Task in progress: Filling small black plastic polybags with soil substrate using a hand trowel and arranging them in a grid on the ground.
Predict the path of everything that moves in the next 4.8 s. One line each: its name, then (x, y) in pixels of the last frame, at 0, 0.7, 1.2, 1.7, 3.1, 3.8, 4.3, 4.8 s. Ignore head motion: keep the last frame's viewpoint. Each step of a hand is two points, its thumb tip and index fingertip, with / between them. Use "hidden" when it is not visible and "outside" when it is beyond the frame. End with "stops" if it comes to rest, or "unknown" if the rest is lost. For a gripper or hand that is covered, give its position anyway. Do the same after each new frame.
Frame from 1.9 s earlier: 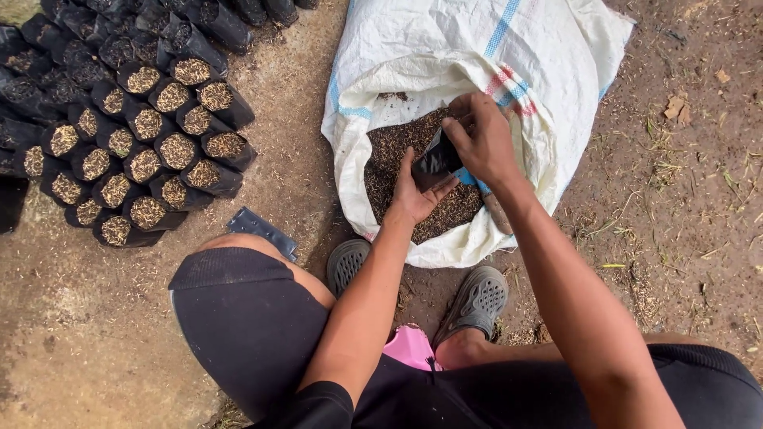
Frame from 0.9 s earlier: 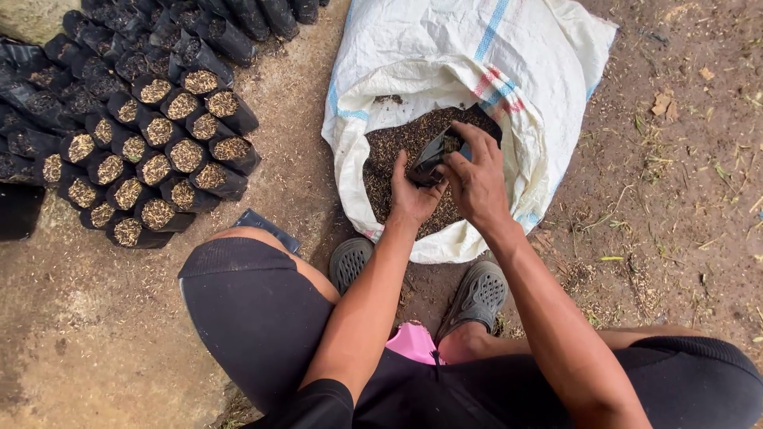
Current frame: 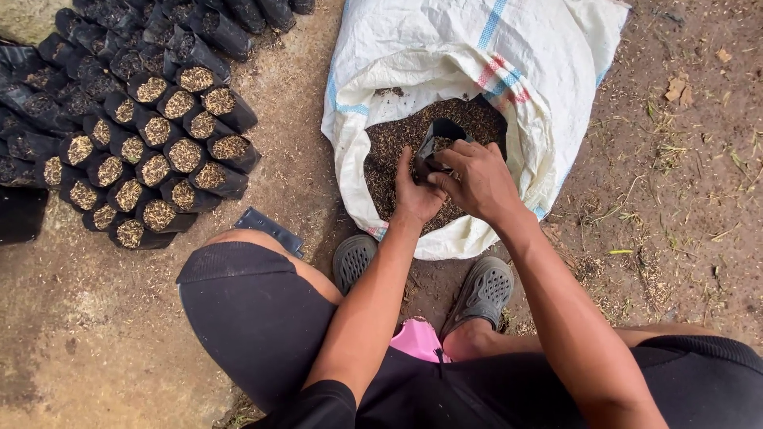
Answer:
black polybag filled with soil: (439, 148) (447, 157) (440, 152) (427, 156) (418, 166) (389, 170) (390, 169) (405, 158)
blue hand trowel with wooden handle: (488, 165) (488, 165) (488, 165) (488, 165) (488, 165) (497, 159) (459, 183) (525, 159)
left hand: (407, 147)/(425, 162) (419, 149)/(445, 158) (414, 151)/(430, 152) (397, 144)/(425, 150) (402, 158)/(421, 158) (365, 170)/(377, 174) (362, 168)/(375, 171) (376, 156)/(385, 157)
right hand: (429, 176)/(439, 169) (412, 197)/(450, 131) (423, 163)/(464, 113) (410, 160)/(446, 115) (467, 148)/(454, 147) (509, 195)/(519, 180) (465, 197)/(470, 197) (550, 177)/(550, 177)

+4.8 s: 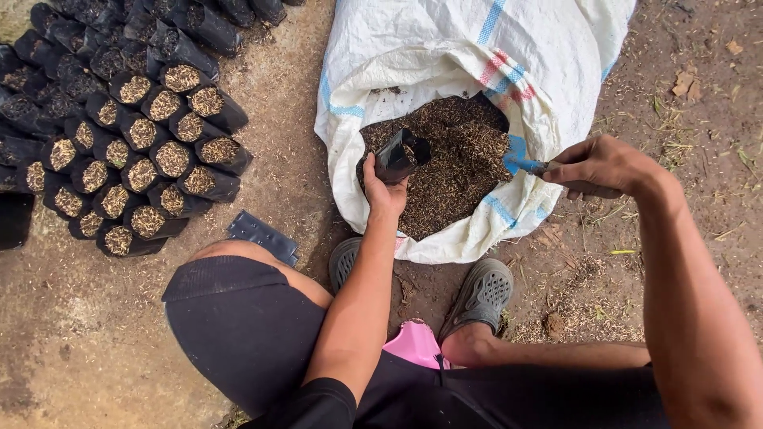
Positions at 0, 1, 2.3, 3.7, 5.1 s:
black polybag filled with soil: (401, 156) (426, 161) (439, 159) (431, 158) (456, 155)
blue hand trowel with wooden handle: (525, 162) (507, 165) (514, 168) (499, 139) (499, 139)
left hand: (370, 155)/(380, 155) (399, 151)/(408, 147) (410, 152)/(421, 148) (412, 124)/(409, 164) (412, 141)/(429, 170)
right hand: (550, 180)/(550, 180) (545, 174)/(550, 173) (557, 188)/(570, 172) (411, 173)/(442, 123) (425, 175)/(471, 128)

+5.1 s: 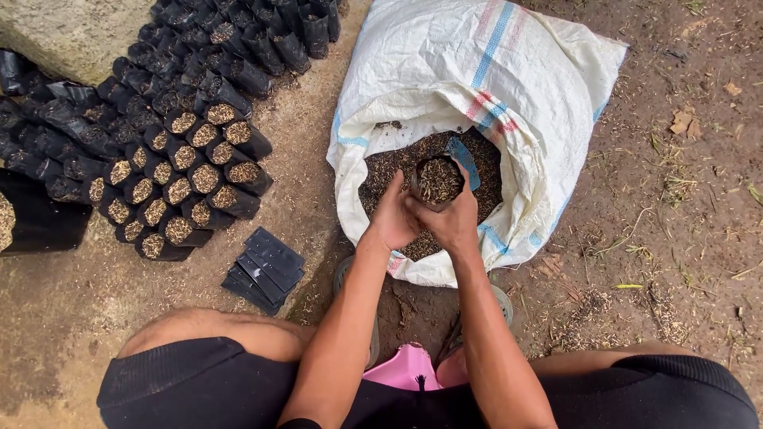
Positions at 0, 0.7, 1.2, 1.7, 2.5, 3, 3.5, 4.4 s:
black polybag filled with soil: (438, 181) (445, 171) (441, 183) (444, 176) (439, 168) (416, 187) (441, 183) (257, 120)
left hand: (400, 169)/(416, 195) (404, 185)/(417, 172) (402, 170)/(430, 189) (404, 178)/(417, 156) (415, 190)/(419, 159) (400, 171)/(428, 190) (395, 164)/(436, 171) (248, 95)/(287, 100)
right hand: (406, 197)/(449, 158) (411, 187)/(465, 148) (416, 194)/(455, 157) (413, 191)/(469, 151) (400, 192)/(464, 152) (400, 207)/(432, 161) (410, 192)/(473, 152) (376, 178)/(388, 152)

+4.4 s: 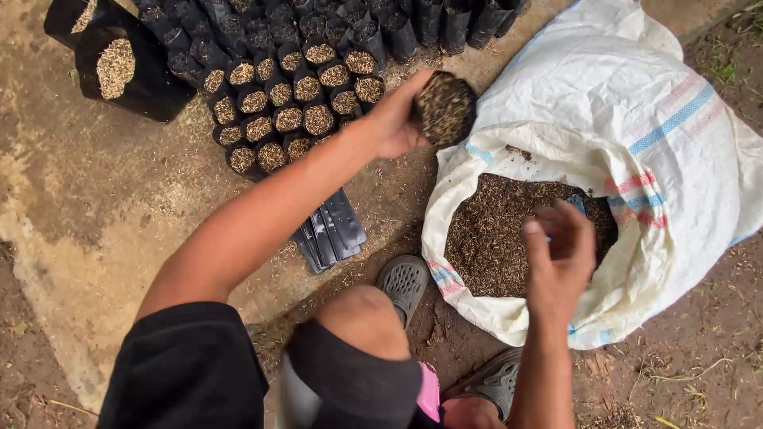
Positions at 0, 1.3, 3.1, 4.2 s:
black polybag filled with soil: (445, 108) (382, 119) (388, 122) (388, 122)
small black plastic polybag: hidden (341, 214) (381, 186) (569, 232)
left hand: (437, 72)/(459, 90) (388, 176)/(397, 180) (366, 144)/(370, 130) (386, 177)/(380, 171)
right hand: (529, 224)/(555, 204) (376, 137)/(392, 116) (607, 231)/(603, 214) (570, 240)/(572, 243)

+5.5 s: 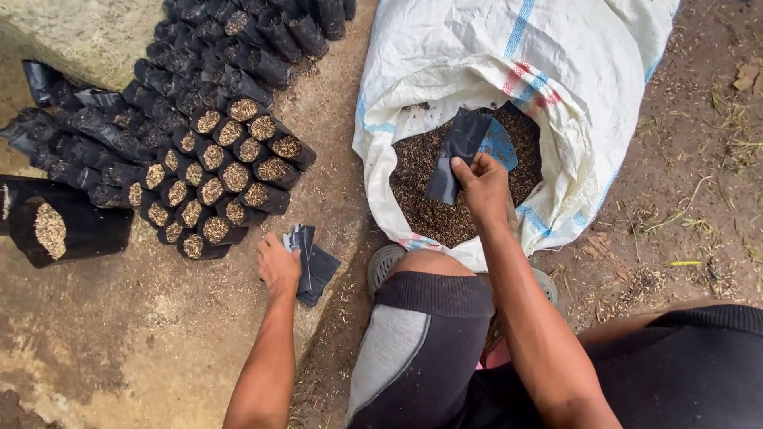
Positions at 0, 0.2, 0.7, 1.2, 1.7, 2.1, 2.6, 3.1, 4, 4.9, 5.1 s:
small black plastic polybag: (457, 155) (452, 122) (478, 114) (498, 145) (472, 138) (488, 130) (488, 156) (500, 124) (475, 141) (474, 153) (471, 147)
left hand: (296, 249)/(277, 239) (366, 144)/(356, 138) (460, 106)/(450, 105) (499, 170)/(492, 143) (485, 147)/(484, 129) (486, 135)/(484, 133) (492, 134)/(495, 133) (496, 138)/(493, 121) (452, 150)/(475, 135) (455, 161)/(471, 137) (450, 161)/(465, 153)
right hand: (452, 160)/(456, 169) (444, 126)/(456, 136) (501, 144)/(505, 139) (492, 147)/(498, 152) (483, 146)/(478, 146) (483, 139)/(489, 140) (485, 148)/(492, 154) (502, 136)/(503, 143) (491, 158)/(477, 159) (484, 185)/(475, 172) (489, 163)/(479, 150)

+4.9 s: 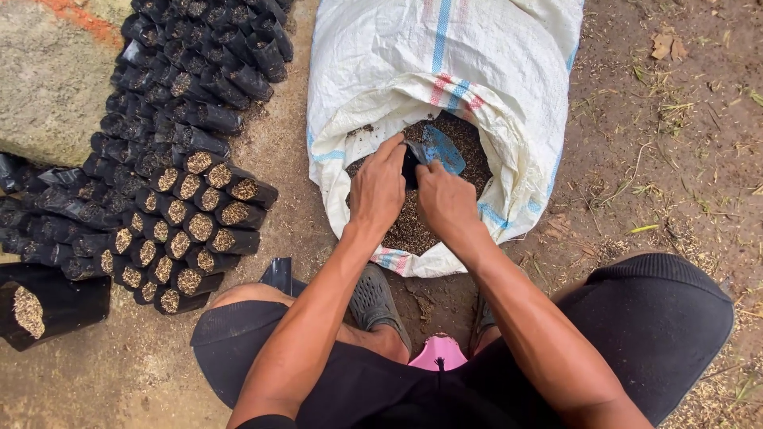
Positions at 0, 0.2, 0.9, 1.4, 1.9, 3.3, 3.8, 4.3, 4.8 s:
blue hand trowel with wooden handle: (447, 157) (447, 157) (447, 157) (447, 157) (447, 157) (462, 186) (480, 151) (469, 149) (453, 148)
small black plastic polybag: (412, 164) (407, 160) (407, 153) (401, 160) (398, 185) (391, 163) (409, 158) (424, 157) (427, 156)
left hand: (392, 175)/(403, 152) (389, 177)/(402, 166) (392, 170)/(401, 164) (381, 173)/(390, 154) (383, 183)/(395, 167) (383, 171)/(382, 150) (399, 174)/(405, 156) (419, 166)/(420, 143) (421, 165)/(421, 139)
right hand: (430, 192)/(421, 181) (425, 171)/(416, 162) (416, 158)/(423, 162) (421, 178)/(415, 165) (418, 175)/(414, 174) (476, 206)/(481, 192) (512, 166)/(512, 156) (498, 159)/(499, 145) (488, 156)/(487, 147)

